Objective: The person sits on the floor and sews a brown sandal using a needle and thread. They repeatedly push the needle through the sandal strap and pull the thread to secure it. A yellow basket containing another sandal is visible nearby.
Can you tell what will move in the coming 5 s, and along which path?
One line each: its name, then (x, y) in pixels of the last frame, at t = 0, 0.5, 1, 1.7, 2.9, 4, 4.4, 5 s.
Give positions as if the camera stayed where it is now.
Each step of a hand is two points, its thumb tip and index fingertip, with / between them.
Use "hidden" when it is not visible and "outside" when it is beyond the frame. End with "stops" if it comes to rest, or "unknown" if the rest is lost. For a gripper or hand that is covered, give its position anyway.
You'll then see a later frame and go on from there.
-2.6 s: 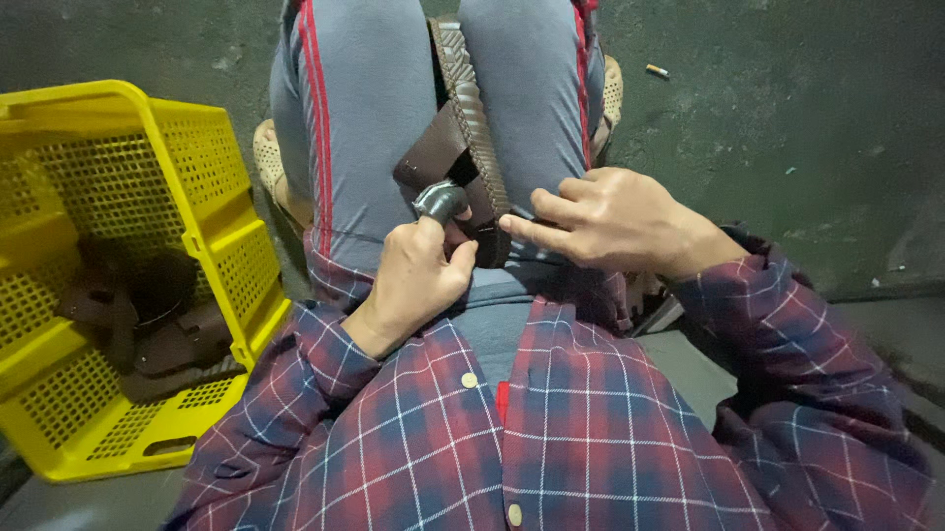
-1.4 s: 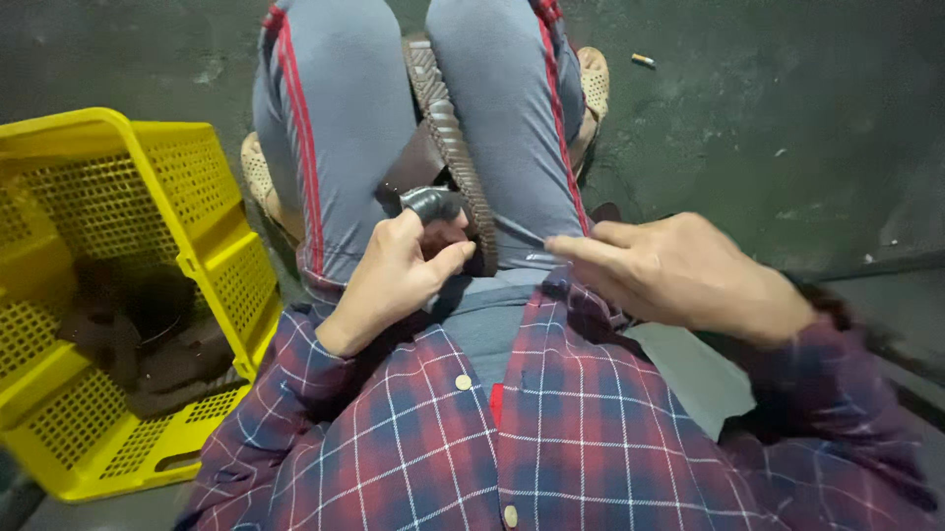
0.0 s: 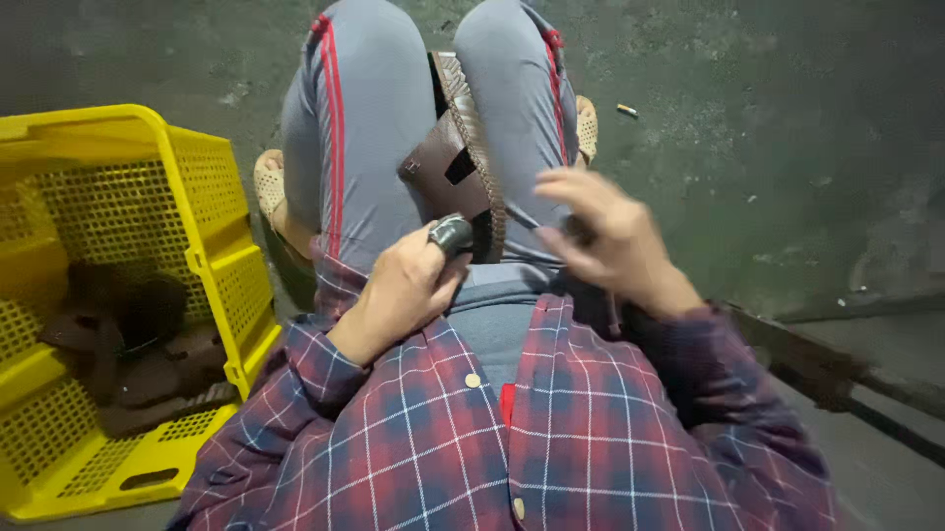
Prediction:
brown sandal: (461, 162) (454, 157) (445, 153) (430, 152) (436, 153) (435, 146) (441, 164) (446, 182)
wooden-handled sewing awl: (576, 230) (624, 160) (508, 199) (496, 217) hidden hidden hidden (494, 233)
thin sewing thread: hidden (387, 187) (391, 217) hidden hidden hidden hidden hidden
left hand: (470, 257)/(455, 247) (393, 222)/(393, 224) (330, 208)/(279, 160) (467, 248)/(415, 267) (445, 253)/(406, 282) (447, 255)/(409, 278) (427, 255)/(429, 235) (430, 295)/(440, 294)
right hand: (551, 233)/(548, 194) (574, 182)/(572, 158) (476, 208)/(486, 201) (489, 229)/(467, 195) (485, 238)/(446, 207) (448, 214)/(427, 200) (494, 231)/(480, 219) (500, 240)/(477, 235)

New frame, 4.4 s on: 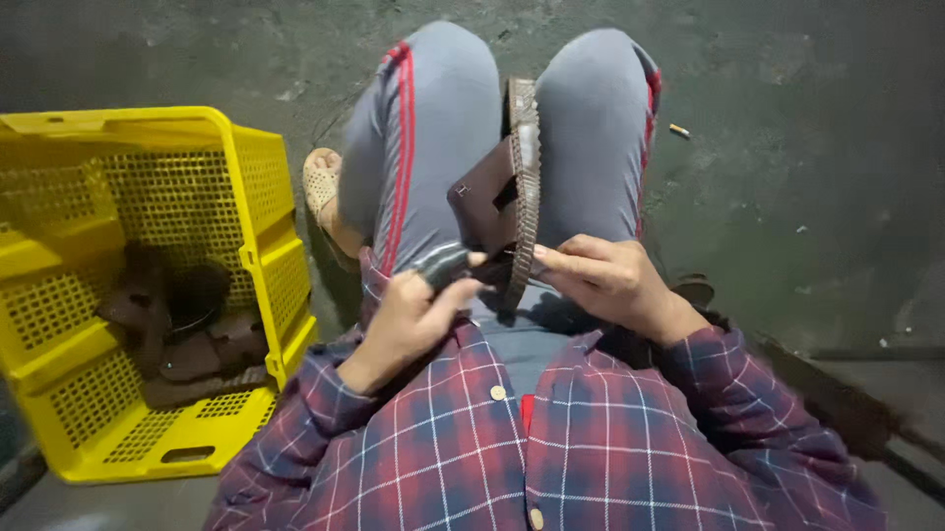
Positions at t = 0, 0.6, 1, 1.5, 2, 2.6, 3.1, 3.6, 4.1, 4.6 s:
brown sandal: (505, 198) (508, 216) (508, 204) (507, 195) (510, 191) (521, 174) (514, 171) stops
wooden-handled sewing awl: hidden (549, 270) (545, 264) (550, 263) (571, 269) (595, 277) hidden hidden hidden (608, 267)
left hand: (483, 286)/(485, 265) (486, 331)/(496, 331) (491, 270)/(493, 259) (495, 277)/(489, 255) (500, 278)/(501, 250) (559, 272)/(563, 257) (578, 257)/(566, 258) (572, 252)/(565, 252) (573, 253)/(564, 252) (574, 259)/(562, 260)
right hand: (548, 265)/(537, 254) (555, 277)/(533, 269) (542, 275)/(526, 264) (555, 273)/(537, 253) (582, 294)/(542, 268) (632, 305)/(599, 279) (628, 299)/(607, 282) (613, 300)/(594, 287) (615, 294)/(596, 284) (604, 282)/(591, 257)

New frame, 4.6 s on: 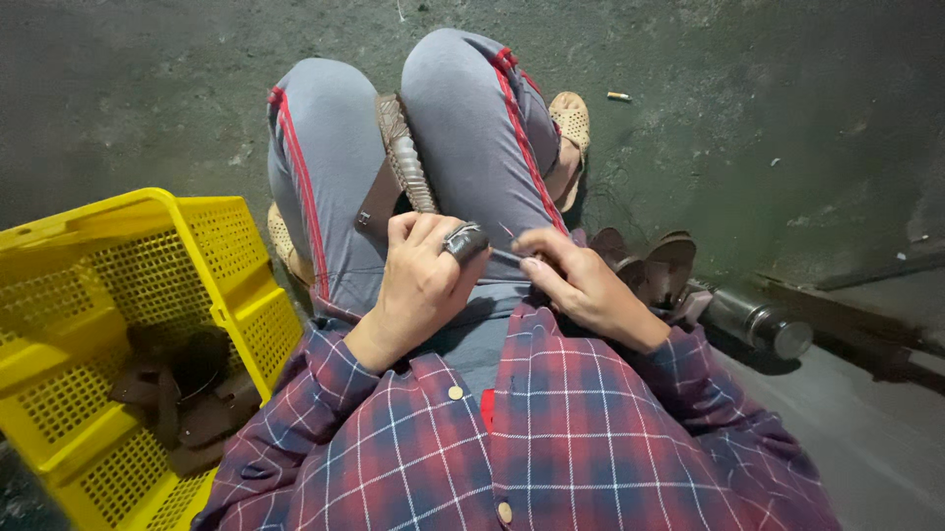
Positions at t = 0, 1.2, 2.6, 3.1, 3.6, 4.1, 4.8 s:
brown sandal: (399, 183) (420, 190) outside outside (367, 87) (342, 167) (337, 162)
wooden-handled sewing awl: (527, 248) (497, 252) outside outside (487, 135) (456, 169) (446, 163)
left hand: (484, 248)/(473, 251) (485, 284)/(430, 202) (357, 105)/(340, 108) (239, 22)/(264, 10) (179, 78)/(160, 34) (209, 147)/(195, 123) (224, 146)/(215, 124)
right hand: (526, 262)/(510, 242) (482, 267)/(468, 251) (570, 8)/outside outside (453, 156)/(449, 135) (434, 184)/(420, 175) (424, 181)/(409, 169)

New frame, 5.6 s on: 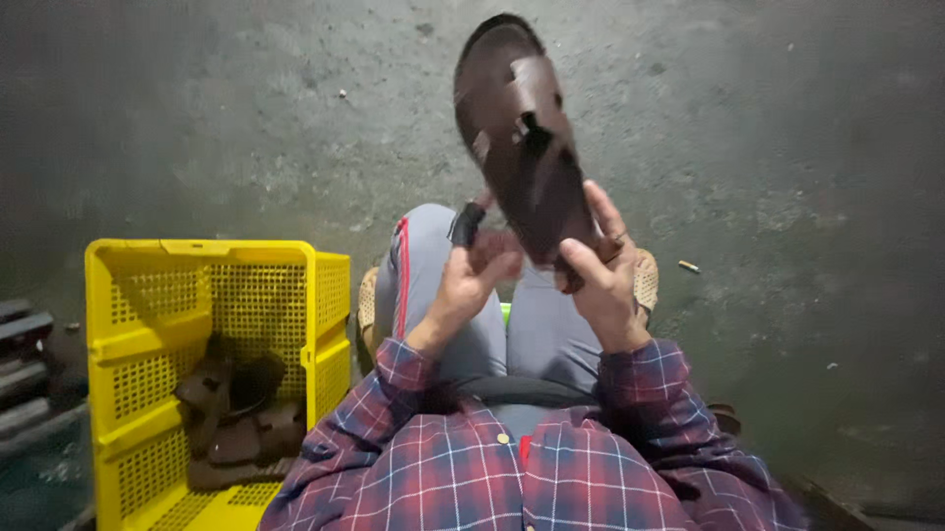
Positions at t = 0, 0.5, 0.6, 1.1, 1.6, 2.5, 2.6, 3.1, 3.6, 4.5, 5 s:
brown sandal: (524, 140) (857, 150) (853, 153) outside (560, 302) (542, 344) (535, 335) (522, 301) (536, 332) (539, 328) (525, 332)
wooden-handled sewing awl: (611, 246) (895, 334) (904, 330) outside (628, 261) (566, 284) (554, 273) (535, 232) (548, 266) (569, 276) (583, 272)
thin sewing thread: hidden (589, 207) (561, 199) (503, 11) hidden hidden hidden hidden hidden (513, 355) hidden
left hand: (513, 256)/(488, 214) (443, 254)/(446, 244) (416, 236)/(426, 218) (53, 129)/(2, 146) (405, 407)/(394, 340) (522, 385)/(516, 390) (520, 378)/(518, 378) (521, 331)/(525, 330) (521, 353)/(507, 367) (464, 397)/(463, 393) (383, 383)/(360, 379)
right hand: (572, 242)/(599, 186) (795, 273)/(931, 231) (809, 270)/outside (944, 184)/outside (597, 283)/(585, 264) (544, 297)/(538, 276) (532, 288)/(526, 272) (516, 244)/(514, 228) (527, 266)/(531, 262) (542, 286)/(536, 267) (550, 273)/(548, 252)

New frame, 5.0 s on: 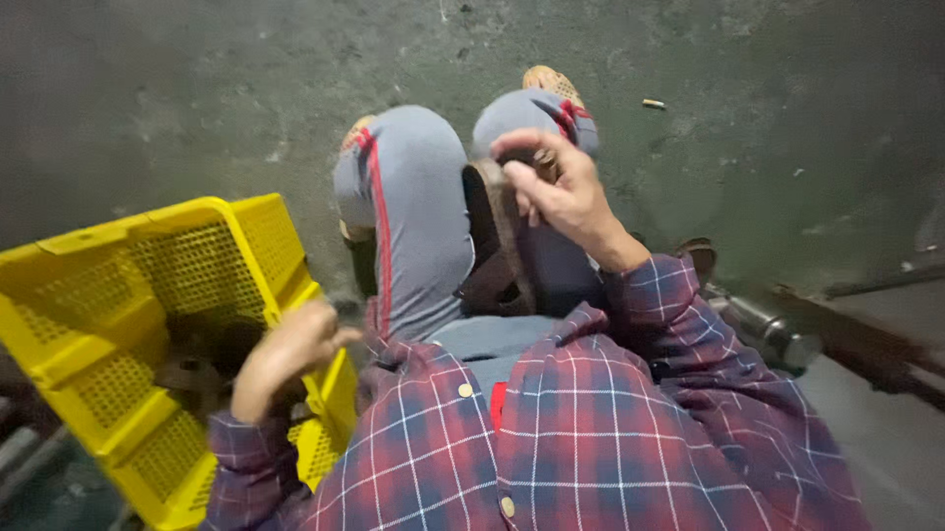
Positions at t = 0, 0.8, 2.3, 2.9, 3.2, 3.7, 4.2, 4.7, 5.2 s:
brown sandal: (496, 248) (504, 238) (482, 224) (493, 213) stops
wooden-handled sewing awl: (545, 162) hidden (550, 212) (547, 215) (548, 217) (577, 226) (605, 234) (571, 253) (541, 242)
left hand: (362, 333)/(337, 336) (499, 200)/(493, 152) (507, 193)/(465, 167) (492, 269)/(480, 268) (487, 239)/(492, 235) (494, 234)/(491, 209) (493, 250)/(477, 257) (521, 241)/(508, 257) (496, 231)/(504, 246)
right hand: (508, 173)/(500, 148) (556, 242)/(525, 218) (566, 234)/(517, 214) (560, 229)/(517, 216) (563, 228)/(519, 216) (587, 233)/(527, 214) (584, 253)/(567, 229) (537, 268)/(539, 262) (550, 256)/(539, 236)

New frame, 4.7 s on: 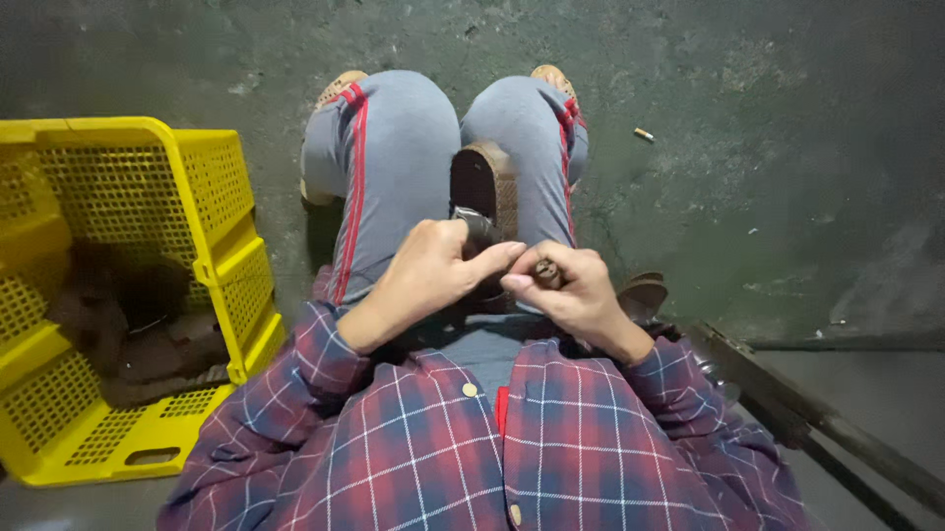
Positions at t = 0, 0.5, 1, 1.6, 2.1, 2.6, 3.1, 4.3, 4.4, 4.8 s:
brown sandal: (486, 209) (486, 209) (482, 228) stops
wooden-handled sewing awl: (548, 273) (521, 255) (526, 242) (532, 227) (553, 213) (552, 227) (567, 197) (523, 229) (518, 227) hidden
thin sewing thread: (485, 237) (483, 239) (483, 226) (482, 209) (446, 249) (478, 226) (507, 225) (453, 221) (416, 216) (438, 224)
left hand: (501, 251)/(483, 263) (475, 233)/(480, 250) (468, 230)/(472, 202) (441, 238)/(444, 232) outside/(443, 23) (453, 219)/(438, 212) (490, 234)/(467, 239) (73, 209)/(81, 211) (93, 235)/(96, 269) (370, 195)/(364, 157)
right hand: (510, 281)/(514, 275) (527, 271)/(520, 249) (897, 210)/(920, 168) (521, 226)/(519, 218) (508, 224)/(517, 237) (516, 241)/(510, 238) (534, 209)/(526, 209) (546, 261)/(528, 225) (542, 255)/(520, 223) (543, 248)/(516, 217)

